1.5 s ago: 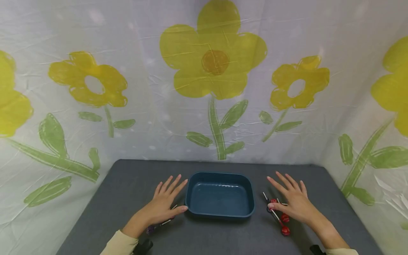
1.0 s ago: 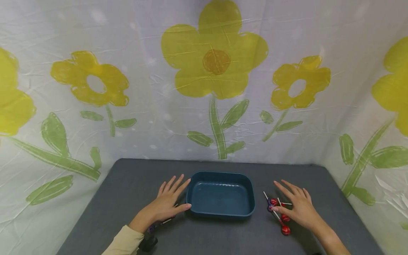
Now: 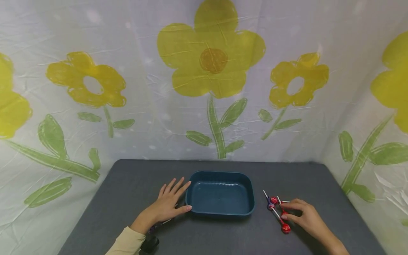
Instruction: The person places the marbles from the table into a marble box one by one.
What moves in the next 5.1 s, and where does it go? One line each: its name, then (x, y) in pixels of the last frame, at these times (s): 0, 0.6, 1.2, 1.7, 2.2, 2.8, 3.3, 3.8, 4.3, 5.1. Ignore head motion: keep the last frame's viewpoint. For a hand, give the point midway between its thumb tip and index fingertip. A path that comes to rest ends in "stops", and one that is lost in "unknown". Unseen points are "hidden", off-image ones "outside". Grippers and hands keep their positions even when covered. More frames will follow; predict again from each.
red lollipop: (282, 210) (285, 212) (284, 213) (282, 210) (272, 197) (258, 187) (248, 182) (237, 185) (227, 183) (213, 186)
right hand: (276, 211) (277, 214) (278, 214) (275, 211) (265, 199) (252, 189) (239, 183) (228, 181) (222, 179) (210, 181)

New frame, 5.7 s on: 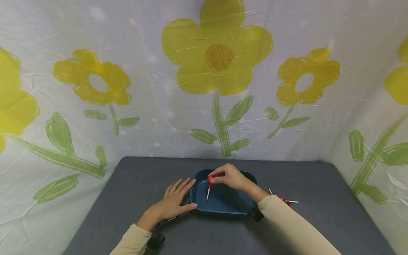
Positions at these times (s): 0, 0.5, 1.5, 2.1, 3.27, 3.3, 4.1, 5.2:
red lollipop: (209, 186) (206, 187) (204, 193) (201, 194) stops
right hand: (205, 178) (202, 178) (199, 185) (197, 187) (199, 186) (199, 185) (230, 174) (276, 198)

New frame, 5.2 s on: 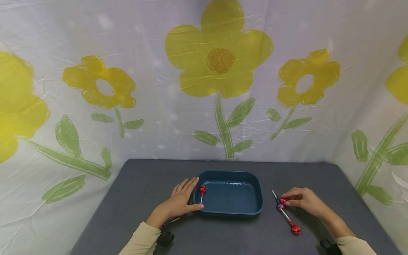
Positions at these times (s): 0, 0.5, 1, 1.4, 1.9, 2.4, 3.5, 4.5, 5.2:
red lollipop: (285, 202) (289, 207) (289, 207) (290, 209) (286, 201) (269, 191) (226, 184) (215, 186) (212, 187)
right hand: (279, 199) (279, 200) (279, 200) (281, 200) (279, 192) (262, 184) (221, 177) (211, 180) (207, 180)

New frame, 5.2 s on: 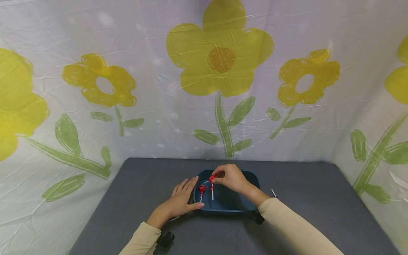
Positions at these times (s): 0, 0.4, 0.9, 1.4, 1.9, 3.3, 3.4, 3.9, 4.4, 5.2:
red lollipop: (212, 186) (210, 186) (209, 188) (208, 195) stops
right hand: (208, 179) (206, 178) (205, 183) (205, 189) (206, 189) (204, 187) (205, 187) (210, 182) (226, 180) (267, 196)

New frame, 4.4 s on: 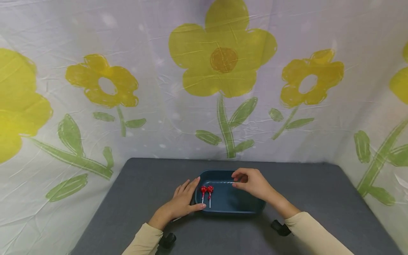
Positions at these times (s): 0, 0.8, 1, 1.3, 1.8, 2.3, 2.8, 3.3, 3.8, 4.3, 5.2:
red lollipop: (294, 225) (294, 225) (294, 225) (294, 225) (293, 225) (288, 224) (282, 226) (281, 226) (281, 223) (280, 223) (277, 212)
right hand: (228, 181) (270, 198) (277, 206) (286, 219) (290, 230) (285, 228) (279, 223) (279, 224) (276, 217) (276, 215) (271, 204)

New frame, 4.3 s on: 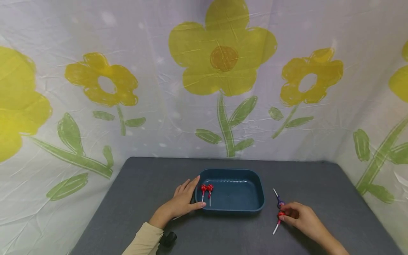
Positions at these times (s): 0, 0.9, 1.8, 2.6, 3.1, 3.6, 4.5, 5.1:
red lollipop: (279, 221) (277, 210) (250, 183) (230, 179) (223, 180) (221, 185) (220, 185) (219, 190)
right hand: (275, 213) (271, 202) (244, 176) (224, 173) (218, 175) (215, 178) (215, 180) (214, 183)

